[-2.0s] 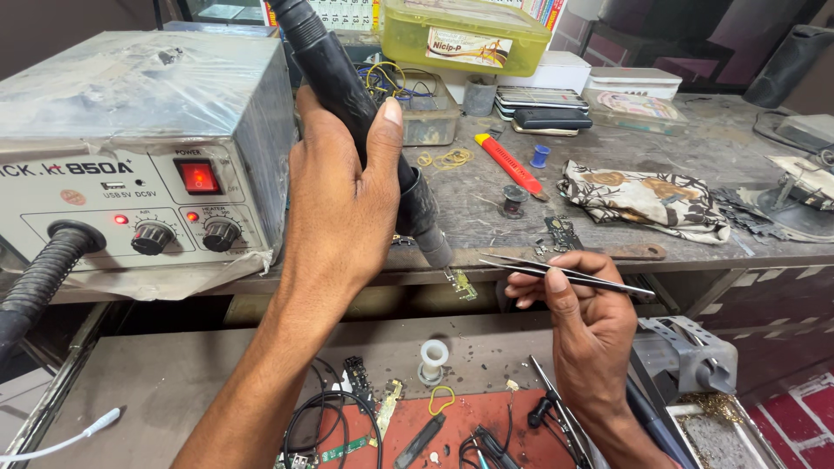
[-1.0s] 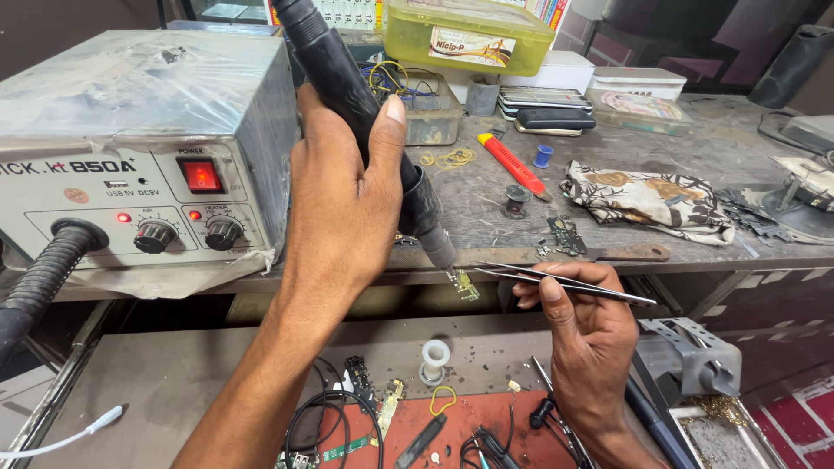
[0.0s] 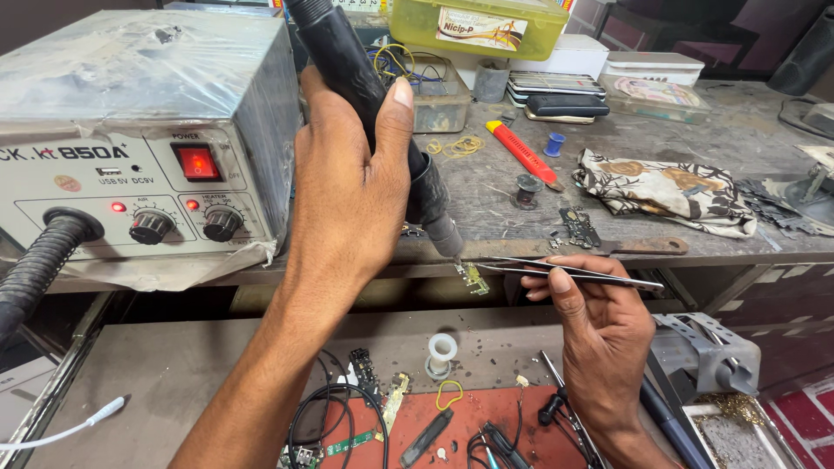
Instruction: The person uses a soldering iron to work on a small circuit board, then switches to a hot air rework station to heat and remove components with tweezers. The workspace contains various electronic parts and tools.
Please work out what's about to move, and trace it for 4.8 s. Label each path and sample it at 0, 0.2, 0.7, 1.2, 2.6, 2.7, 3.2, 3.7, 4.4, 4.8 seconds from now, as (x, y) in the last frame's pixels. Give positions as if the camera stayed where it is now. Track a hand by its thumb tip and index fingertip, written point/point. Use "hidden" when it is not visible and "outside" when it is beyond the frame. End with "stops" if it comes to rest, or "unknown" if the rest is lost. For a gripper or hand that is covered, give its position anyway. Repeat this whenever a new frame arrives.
left hand: (403, 86)/(365, 66) (403, 89)/(366, 76) (407, 84)/(365, 58) (410, 90)/(366, 64) (410, 86)/(369, 66) (410, 90)/(369, 69) (410, 89)/(369, 67) (413, 93)/(375, 83) (412, 97)/(373, 82) (411, 96)/(369, 79)
right hand: (555, 274)/(552, 262) (558, 274)/(554, 264) (560, 275)/(553, 263) (556, 276)/(550, 263) (554, 278)/(548, 265) (552, 280)/(545, 267) (546, 285)/(539, 269) stops

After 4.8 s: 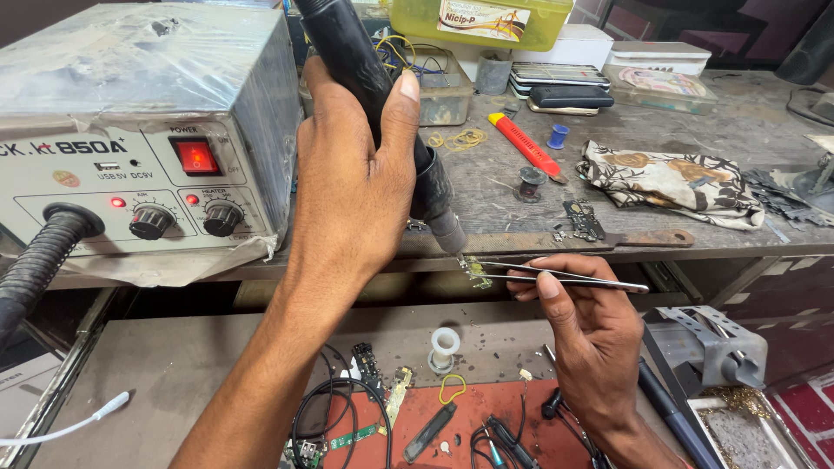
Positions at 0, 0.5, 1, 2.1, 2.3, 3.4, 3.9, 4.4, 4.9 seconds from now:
metal tweezers: (563, 278) (562, 279) (562, 280) (577, 286) (578, 293) (608, 270) (577, 300) (565, 308) (565, 280)
right hand: (542, 279)/(535, 265) (540, 283)/(533, 268) (540, 283)/(533, 268) (554, 284)/(559, 261) (546, 288)/(560, 266) (582, 256)/(602, 252) (552, 289)/(572, 285) (538, 299)/(558, 291) (546, 283)/(570, 264)

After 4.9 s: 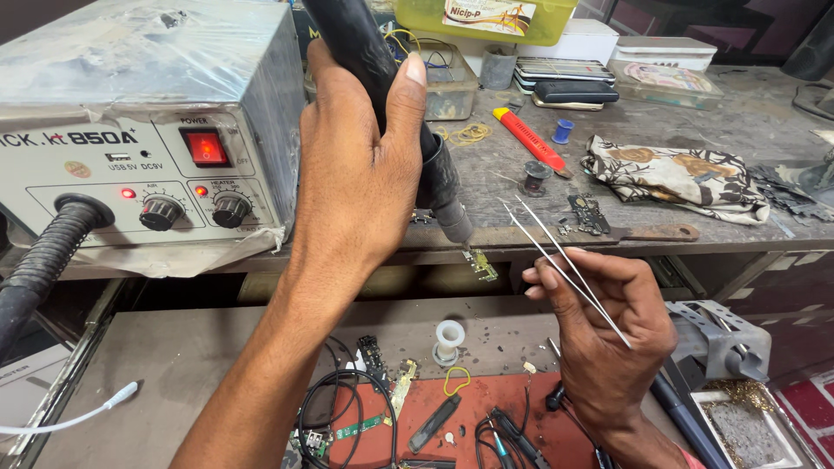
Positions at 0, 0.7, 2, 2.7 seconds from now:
left hand: (417, 61)/(372, 41) (418, 68)/(369, 45) (417, 77)/(378, 62) (414, 72)/(366, 50)

